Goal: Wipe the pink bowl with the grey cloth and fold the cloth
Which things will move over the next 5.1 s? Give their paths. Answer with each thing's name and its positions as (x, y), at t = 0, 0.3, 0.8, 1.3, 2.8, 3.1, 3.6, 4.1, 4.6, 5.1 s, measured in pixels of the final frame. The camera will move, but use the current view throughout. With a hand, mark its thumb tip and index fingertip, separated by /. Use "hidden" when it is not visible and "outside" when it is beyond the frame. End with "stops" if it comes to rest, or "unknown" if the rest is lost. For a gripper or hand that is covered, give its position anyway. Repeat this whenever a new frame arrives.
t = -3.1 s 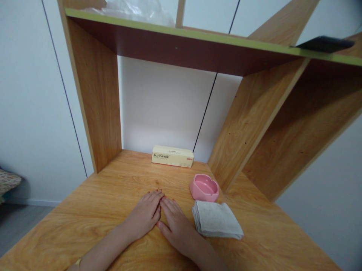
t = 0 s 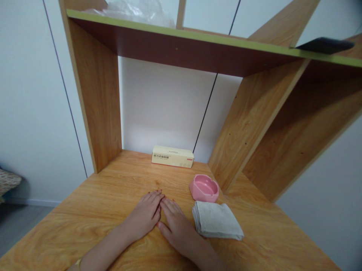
pink bowl: (204, 188) (204, 188) (204, 188) (204, 188) (204, 188) (204, 188) (204, 188) (202, 188) (146, 176) hidden
right hand: (162, 226)/(158, 202) (161, 226)/(159, 203) (162, 226)/(158, 203) (162, 225)/(158, 202) (162, 225)/(159, 202) (162, 225)/(159, 202) (180, 199)/(169, 192) (213, 187)/(211, 188) (158, 175)/(156, 176) unknown

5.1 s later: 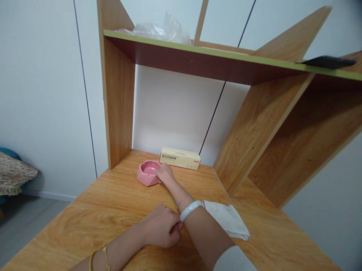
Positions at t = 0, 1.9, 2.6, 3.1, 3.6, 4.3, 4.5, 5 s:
left hand: (173, 232)/(175, 235) (184, 256)/(186, 259) (184, 256)/(184, 258) (181, 248)/(183, 250) (177, 234)/(181, 237) stops

